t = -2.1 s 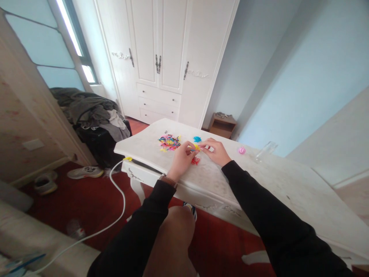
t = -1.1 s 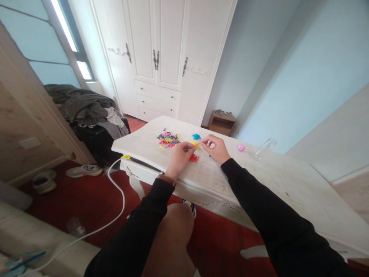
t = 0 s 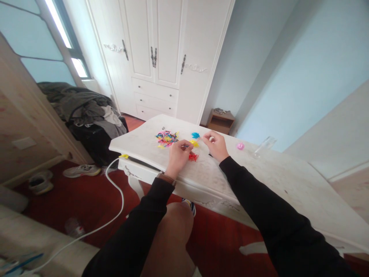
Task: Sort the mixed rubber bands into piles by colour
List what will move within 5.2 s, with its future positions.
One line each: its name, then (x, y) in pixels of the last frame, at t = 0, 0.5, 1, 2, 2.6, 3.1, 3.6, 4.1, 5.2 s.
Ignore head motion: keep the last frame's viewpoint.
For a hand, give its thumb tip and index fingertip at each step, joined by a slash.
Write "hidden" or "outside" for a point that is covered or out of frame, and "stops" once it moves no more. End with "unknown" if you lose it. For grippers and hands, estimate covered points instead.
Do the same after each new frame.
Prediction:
pink rubber band: hidden (196, 143) (212, 137) hidden hidden hidden hidden hidden hidden
right hand: (203, 138)/(204, 140) (196, 144)/(199, 145) (208, 133)/(209, 136) (194, 155)/(197, 156) (192, 147)/(195, 149) (197, 144)/(198, 145) (197, 144)/(199, 145) (208, 134)/(210, 136) (197, 143)/(199, 145)

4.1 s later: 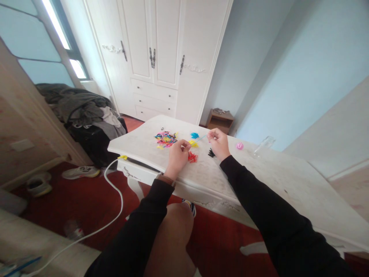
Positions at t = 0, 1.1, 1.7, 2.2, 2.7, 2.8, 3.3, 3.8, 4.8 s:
right hand: (207, 134)/(209, 136) (196, 143)/(198, 145) (195, 144)/(198, 146) (199, 142)/(200, 144) (204, 138)/(204, 140) (200, 141)/(200, 142) (198, 143)/(199, 145) (197, 143)/(199, 146) (197, 142)/(202, 149)

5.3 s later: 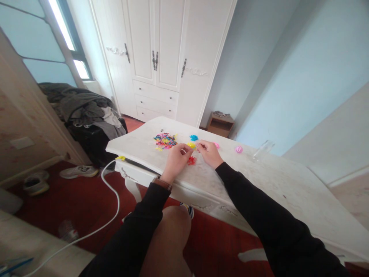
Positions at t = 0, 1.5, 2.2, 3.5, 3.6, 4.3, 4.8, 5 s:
left hand: (192, 151)/(193, 153) (189, 152)/(190, 155) (187, 148)/(187, 151) (163, 136)/(164, 135) stops
right hand: (195, 142)/(198, 152) (198, 134)/(197, 135) (210, 151)/(207, 151) (208, 155)/(206, 157) stops

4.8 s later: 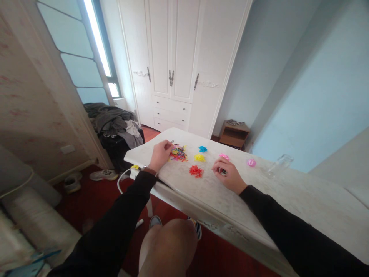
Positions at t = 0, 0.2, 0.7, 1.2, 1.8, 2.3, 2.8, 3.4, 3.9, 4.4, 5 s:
black rubber band: hidden hidden hidden hidden hidden (208, 171) (209, 171) (223, 165) hidden hidden hidden
pink rubber band: hidden hidden hidden hidden hidden hidden hidden hidden (206, 172) (209, 173) (224, 158)
left hand: (172, 146)/(172, 148) (173, 147)/(172, 148) (180, 152)/(181, 152) (178, 149)/(178, 152) (184, 151)/(184, 151) (209, 172)/(206, 172) (208, 172)/(207, 171) (206, 171)/(204, 166) (207, 172)/(204, 172) (208, 174)/(206, 175) (204, 171)/(203, 173)
right hand: (216, 170)/(213, 173) (215, 171)/(213, 173) (215, 171)/(213, 174) (215, 172)/(213, 174) (213, 171)/(211, 173) (209, 173)/(208, 175) (211, 172)/(209, 175) (226, 165)/(227, 167) (213, 172)/(213, 170) (212, 172)/(212, 175) (223, 160)/(224, 165)

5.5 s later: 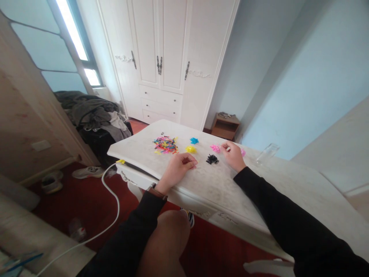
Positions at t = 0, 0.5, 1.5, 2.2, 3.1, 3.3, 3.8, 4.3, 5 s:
left hand: (197, 164)/(196, 165) (200, 166)/(198, 168) (191, 161)/(193, 164) (190, 145)/(191, 149) (164, 143)/(166, 144) (164, 140)/(166, 141) (165, 141)/(168, 139) (164, 138)/(166, 139) (169, 145)/(172, 144)
right hand: (221, 147)/(221, 150) (220, 146)/(219, 148) (211, 152)/(211, 157) (210, 153)/(209, 158) (210, 156)/(209, 160) (210, 156)/(209, 161) (209, 157)/(208, 161) stops

